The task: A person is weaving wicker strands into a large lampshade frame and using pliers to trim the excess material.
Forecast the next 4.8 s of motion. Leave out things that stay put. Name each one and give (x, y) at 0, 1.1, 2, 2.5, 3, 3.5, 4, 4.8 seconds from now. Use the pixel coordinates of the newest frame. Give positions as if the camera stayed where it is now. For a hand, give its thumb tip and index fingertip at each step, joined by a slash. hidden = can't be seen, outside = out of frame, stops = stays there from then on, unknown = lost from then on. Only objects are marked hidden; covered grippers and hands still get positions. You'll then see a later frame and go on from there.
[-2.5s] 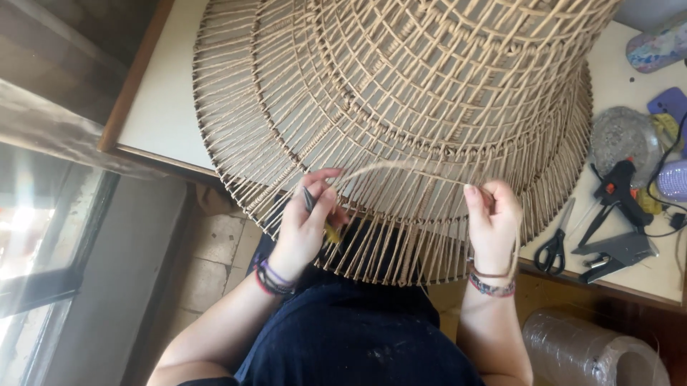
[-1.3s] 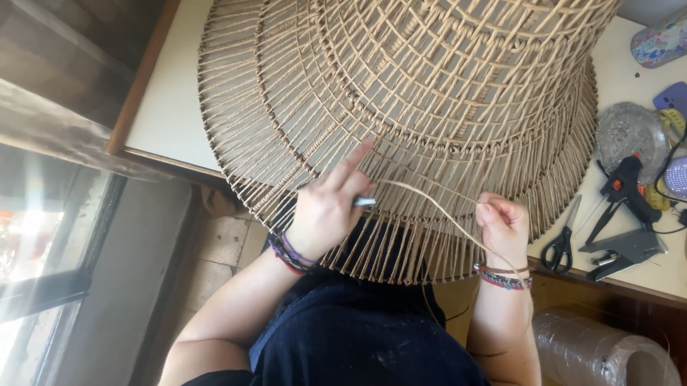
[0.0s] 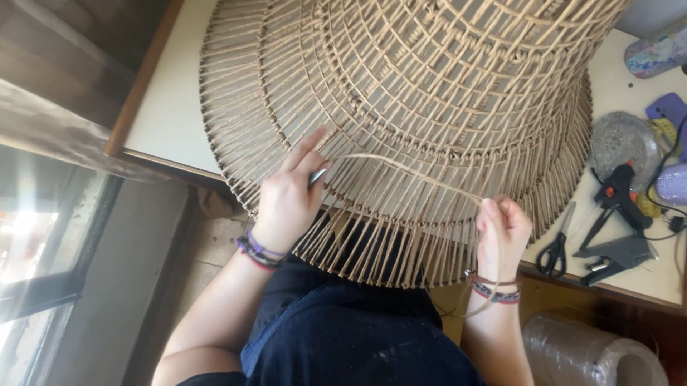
yellow and black needle-nose pliers: (316, 178) (356, 243) (505, 277) (479, 256) (427, 249) (482, 260) (445, 245) (506, 220)
long loose wicker strand: (419, 175) (458, 210) (459, 207) (447, 208) (417, 192) (421, 190) (426, 200) (455, 167)
left hand: (328, 168)/(324, 170) (380, 231)/(378, 250) (365, 212)/(371, 232) (390, 217)/(386, 218) (391, 206)/(389, 210) (458, 247)/(469, 213) (420, 197)/(411, 200) (413, 215)/(407, 171)
right hand: (487, 198)/(487, 214) (505, 289)/(499, 269) (494, 314)/(487, 292) (501, 276)/(488, 255) (435, 287)/(412, 267) (480, 284)/(478, 271) (452, 281)/(426, 260) (502, 241)/(511, 215)

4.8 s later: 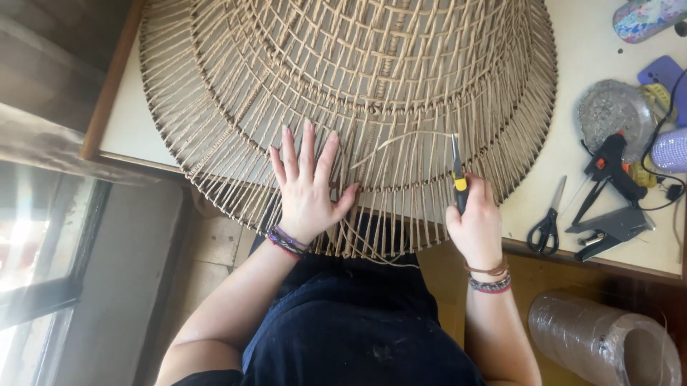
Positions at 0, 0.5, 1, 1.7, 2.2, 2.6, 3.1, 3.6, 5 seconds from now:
yellow and black needle-nose pliers: (460, 184) (435, 206) (362, 215) (341, 195) (334, 194) (413, 228) (362, 222) (359, 207) (468, 217)
long loose wicker strand: (406, 135) (372, 138) (300, 166) (308, 157) (306, 154) (358, 175) (313, 167) (327, 176) (399, 168)
large woven wicker lampshade: (357, 84) (374, 90) (344, 98) stops
left hand: (354, 182)/(334, 133) (324, 172)/(301, 116) (300, 169)/(296, 174) (295, 156)/(288, 160) (300, 159)/(291, 161) (293, 179)/(292, 152) (318, 170)/(314, 175) (321, 173)/(317, 170) (341, 180)/(324, 166)
right hand: (458, 205)/(464, 179) (438, 225)/(440, 208) (368, 243)/(350, 220) (352, 223)/(333, 216) (347, 226)/(326, 213) (418, 244)/(422, 227) (372, 253)/(350, 235) (370, 233)/(351, 225) (463, 240)/(463, 228)

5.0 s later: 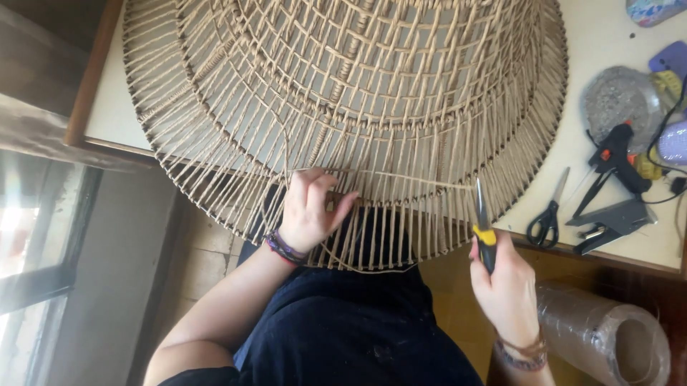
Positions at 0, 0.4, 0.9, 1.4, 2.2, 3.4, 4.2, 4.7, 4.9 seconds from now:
yellow and black needle-nose pliers: (485, 234) (428, 239) (413, 223) (409, 215) (442, 231) (457, 227) (496, 227) (468, 206) (465, 204)
long loose wicker strand: (413, 178) (373, 181) (363, 176) (364, 174) (413, 186) (426, 186) (456, 186) (433, 175) (434, 174)
left hand: (354, 195)/(336, 180) (390, 205)/(383, 207) (378, 195)/(370, 206) (377, 192)/(368, 207) (407, 192)/(400, 199) (426, 190)/(415, 198) (452, 197)/(453, 173) (434, 179)/(426, 191) (437, 179)/(427, 189)
right hand: (479, 258)/(479, 245) (432, 265)/(413, 251) (431, 256)/(399, 240) (428, 248)/(399, 237) (455, 261)/(430, 233) (470, 255)/(443, 230) (497, 248)/(485, 232) (490, 234)/(456, 220) (488, 229)/(451, 221)

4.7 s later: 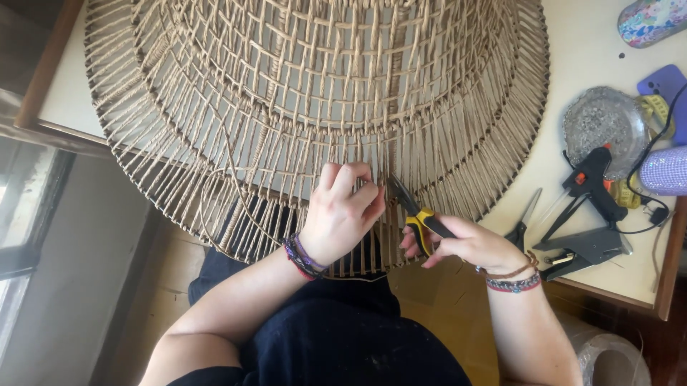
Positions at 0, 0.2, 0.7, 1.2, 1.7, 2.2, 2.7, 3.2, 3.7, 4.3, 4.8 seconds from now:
yellow and black needle-nose pliers: (420, 219) (417, 216) (474, 194) (453, 197) (413, 233) (550, 278) (254, 215) (283, 223) (289, 231) (281, 239) (284, 239)
long loose wicker strand: (381, 182) (383, 181) (426, 158) (411, 172) (365, 193) (412, 194) (358, 195) (406, 192) (399, 177) (330, 180) (400, 186)
left hand: (376, 187)/(367, 199) (380, 187)/(369, 197) (382, 200)/(366, 184) (311, 202)/(241, 130) (293, 213)/(284, 208) (295, 225)/(295, 220) (255, 225)/(276, 220) (284, 235)/(278, 223) (295, 240)/(278, 233) (285, 250)/(276, 234) (281, 250)/(272, 241)
right hand: (439, 250)/(407, 233) (438, 244)/(401, 233) (463, 216)/(461, 200) (441, 221)/(449, 201) (406, 254)/(410, 236) (522, 297)/(535, 280) (379, 225)/(397, 206) (482, 217)/(471, 232) (458, 212)/(470, 222) (341, 189)/(343, 186) (464, 201)/(468, 204)

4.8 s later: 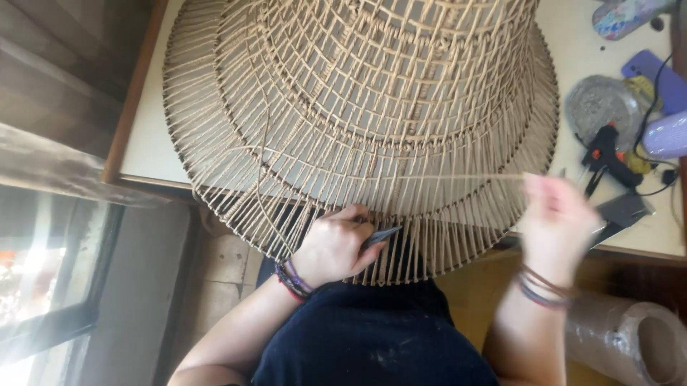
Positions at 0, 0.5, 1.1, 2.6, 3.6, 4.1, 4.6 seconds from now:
yellow and black needle-nose pliers: (377, 237) (380, 236) (381, 235) (383, 233) (263, 171) (268, 179) (287, 208)
long loose wicker strand: (467, 176) (466, 164) (397, 181) (412, 185) (393, 173) (404, 173) (419, 175)
left hand: (380, 245)/(363, 242) (382, 242)/(368, 239) (387, 243)/(368, 237) (387, 239)/(369, 239) (259, 143)/(264, 161) (260, 152)/(268, 168) (290, 184)/(307, 177)
right hand: (529, 178)/(534, 179) (533, 186)/(532, 194) (404, 181)/(409, 183) (420, 188)/(429, 186) (445, 179)/(479, 199) (457, 175)/(470, 200) (458, 171)/(469, 178)

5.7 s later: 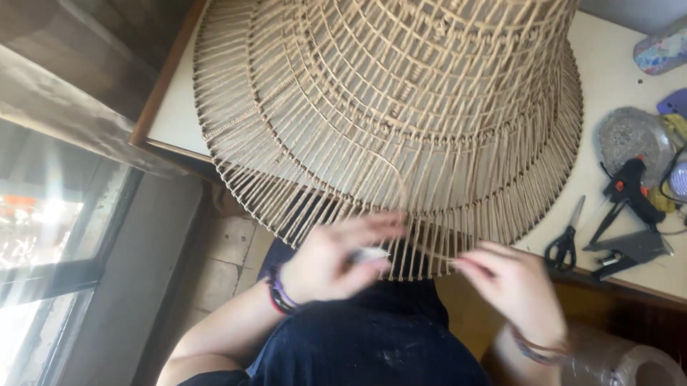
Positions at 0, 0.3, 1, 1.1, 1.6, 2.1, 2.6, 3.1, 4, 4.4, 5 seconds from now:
yellow and black needle-nose pliers: (365, 255) (353, 229) (281, 224) (316, 244) (351, 241) (308, 197) (281, 187) (373, 238) (323, 211) (352, 231) (390, 232)
long loose wicker strand: (419, 241) (438, 260) (360, 226) (350, 260) (332, 219) (370, 204) (384, 192) (360, 212) (354, 191) (339, 159) (354, 155)
left hand: (389, 262)/(405, 233) (356, 235)/(340, 241) (298, 232)/(288, 218) (328, 254)/(323, 228) (365, 247)/(361, 232) (309, 210)/(300, 206) (285, 199)/(275, 186) (377, 248)/(378, 230) (340, 185)/(352, 191) (319, 160)/(331, 171) (356, 175)/(348, 178)
right hand: (459, 267)/(455, 261) (529, 268)/(537, 277) (427, 250)/(428, 248) (375, 257)/(378, 258) (373, 242)/(373, 243) (428, 223)/(429, 222) (446, 224)/(446, 221) (393, 233)/(392, 229) (347, 263)/(352, 227) (362, 264)/(348, 247) (389, 271)/(367, 243)

